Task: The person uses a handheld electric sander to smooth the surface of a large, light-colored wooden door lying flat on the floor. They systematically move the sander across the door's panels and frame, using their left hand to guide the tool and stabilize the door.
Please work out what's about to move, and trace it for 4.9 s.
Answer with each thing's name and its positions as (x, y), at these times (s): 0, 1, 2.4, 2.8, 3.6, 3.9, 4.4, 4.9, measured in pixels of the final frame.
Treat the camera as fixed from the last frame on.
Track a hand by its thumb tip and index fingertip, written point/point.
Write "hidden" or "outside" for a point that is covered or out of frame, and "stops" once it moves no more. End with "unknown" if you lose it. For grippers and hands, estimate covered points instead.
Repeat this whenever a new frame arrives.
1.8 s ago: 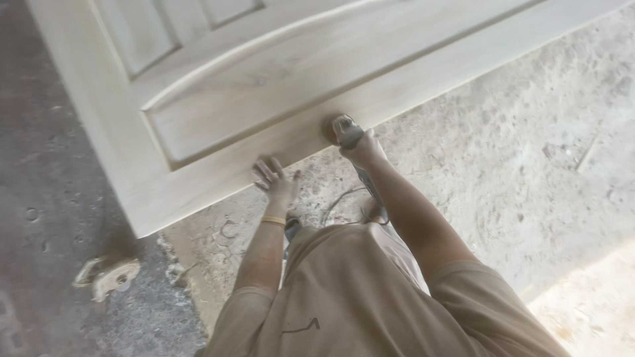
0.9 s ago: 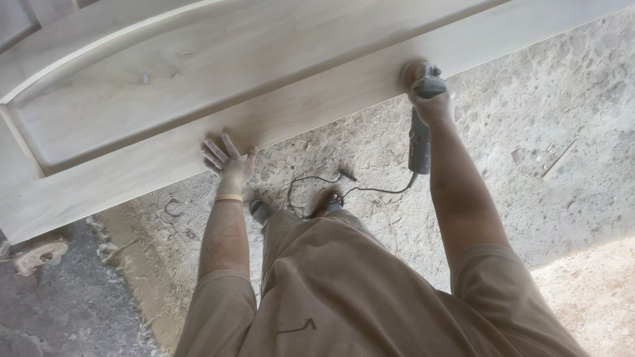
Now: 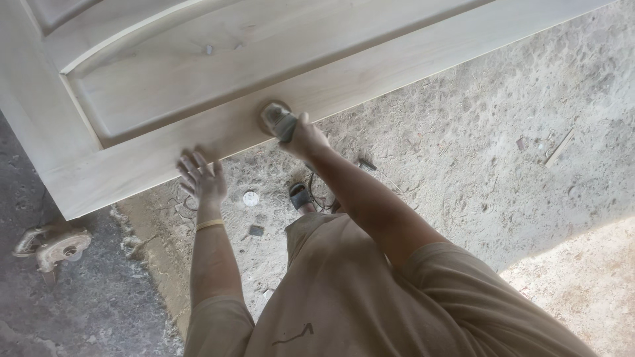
corded electric disc sander: (294, 139) (408, 105) (356, 115) (313, 130) (475, 106) (510, 90) (560, 84) (505, 102)
left hand: (217, 158)/(192, 153) (310, 128)/(274, 115) (255, 120)/(227, 106) (235, 123)/(222, 126) (358, 113)/(340, 101) (369, 125)/(343, 97) (367, 147)/(326, 120) (378, 131)/(339, 104)
right hand: (284, 149)/(300, 125) (391, 102)/(418, 87) (341, 114)/(363, 95) (305, 141)/(317, 117) (461, 97)/(489, 94) (494, 84)/(517, 82) (554, 70)/(578, 72) (493, 90)/(525, 83)

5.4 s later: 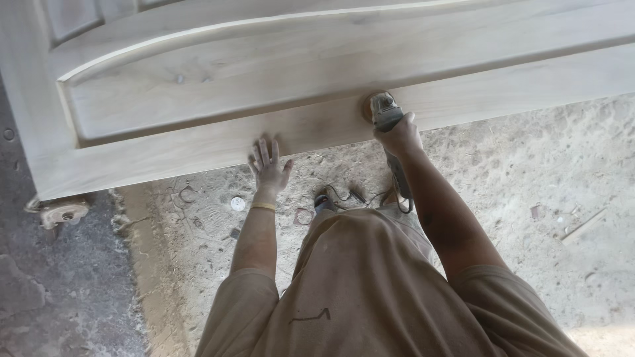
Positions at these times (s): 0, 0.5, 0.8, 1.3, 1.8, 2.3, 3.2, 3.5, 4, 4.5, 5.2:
corded electric disc sander: (393, 137) (299, 151) (343, 136) (399, 139) (351, 146) (440, 134) (548, 145) (474, 153) (360, 157) (371, 143) (483, 134)
left hand: (293, 159)/(273, 138) (234, 173)/(220, 164) (234, 173)/(218, 163) (232, 173)/(218, 165) (286, 158)/(252, 157) (354, 143)/(316, 129) (382, 155)/(339, 140) (377, 158)/(349, 134) (302, 181)/(282, 177) (306, 180)/(287, 172) (390, 151)/(374, 123)
right hand: (376, 130)/(404, 118) (288, 159)/(307, 134) (328, 139)/(353, 120) (381, 122)/(392, 112) (340, 157)/(357, 134) (425, 136)/(449, 121) (534, 125)/(558, 119) (457, 148)/(486, 136) (348, 167)/(367, 145) (358, 151)/(379, 130) (465, 126)/(497, 118)

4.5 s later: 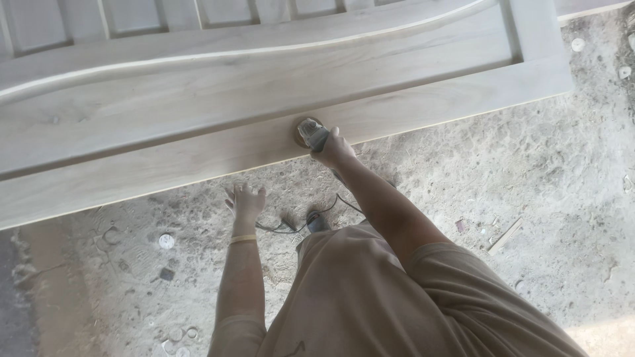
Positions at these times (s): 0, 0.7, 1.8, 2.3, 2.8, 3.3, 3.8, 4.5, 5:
corded electric disc sander: (325, 149) (424, 142) (499, 148) (517, 136) (538, 153) (480, 152) (434, 157) (536, 171) (472, 206)
left hand: (264, 187)/(245, 179) (344, 158)/(329, 132) (353, 161)/(338, 121) (349, 161)/(337, 119) (351, 159)/(339, 117) (346, 154)/(334, 113) (341, 157)/(328, 114) (346, 183)/(340, 150) (381, 223)/(371, 194)
right hand: (314, 156)/(333, 136) (409, 134)/(435, 128) (489, 138)/(510, 138) (506, 131)/(528, 131) (533, 140)/(561, 144) (469, 153)/(488, 150) (427, 164)/(440, 154) (525, 157)/(557, 161) (457, 205)/(483, 195)

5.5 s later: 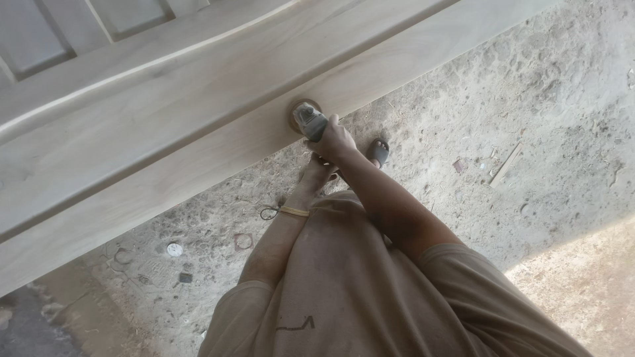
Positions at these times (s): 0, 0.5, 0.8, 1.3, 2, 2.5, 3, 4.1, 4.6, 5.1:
corded electric disc sander: (319, 136) (284, 178) (323, 170) (373, 138) (447, 101) (495, 65) (414, 82) (374, 113) (454, 92) (504, 71)
left hand: (343, 159)/(332, 148) (309, 178)/(307, 175) (349, 171)/(342, 165) (380, 164)/(375, 168) (313, 140)/(278, 128) (314, 143)/(278, 131) (300, 146)/(277, 129) (291, 146)/(260, 142) (362, 129)/(342, 95) (342, 126)/(323, 101)
right hand: (306, 146)/(329, 126) (279, 193)/(285, 165) (320, 183)/(328, 157) (361, 144)/(379, 122) (427, 96)/(455, 80) (482, 52)/(518, 46) (395, 78)/(424, 64) (365, 120)/(380, 100) (440, 95)/(463, 81) (490, 69)/(514, 59)

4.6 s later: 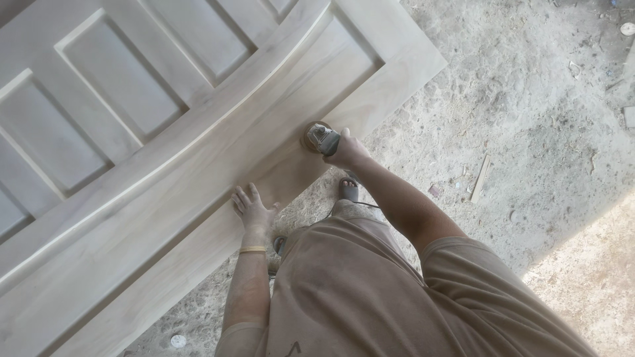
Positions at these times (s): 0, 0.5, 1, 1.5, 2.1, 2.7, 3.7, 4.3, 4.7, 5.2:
corded electric disc sander: (336, 153) (375, 117) (405, 91) (392, 123) (363, 155) (296, 191) (348, 171) (307, 232) (241, 305) outside
left hand: (278, 204)/(249, 183) (261, 207)/(237, 191) (259, 210)/(236, 194) (259, 208)/(234, 195) (248, 202)/(231, 194) (225, 240)/(192, 247) (240, 270)/(216, 258) outside outside outside
right hand: (324, 160)/(342, 140) (361, 121)/(380, 103) (390, 85)/(416, 73) (375, 122)/(401, 106) (347, 154)/(370, 134) (289, 204)/(299, 178) (328, 172)/(354, 146) (284, 243)/(296, 205) (227, 326)/(222, 285) outside

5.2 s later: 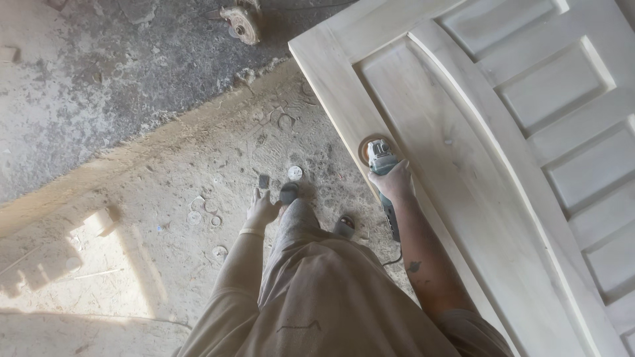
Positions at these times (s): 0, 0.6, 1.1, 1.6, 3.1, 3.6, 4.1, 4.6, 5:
corded electric disc sander: (386, 181) (351, 97) (344, 69) (373, 151) (483, 333) outside outside outside outside
left hand: (282, 202)/(267, 189) (293, 88)/(290, 82) (292, 69)/(287, 65) (345, 117)/(353, 93) (443, 242)/(440, 232) (459, 256)/(453, 245) (476, 252)/(471, 243) (459, 285)/(478, 264) (462, 296)/(474, 279)
right hand: (368, 177)/(401, 166) (334, 92)/(368, 84) (328, 65)/(358, 64) (361, 142)/(384, 152) (485, 319)/(486, 339) (498, 350)/outside outside outside outside

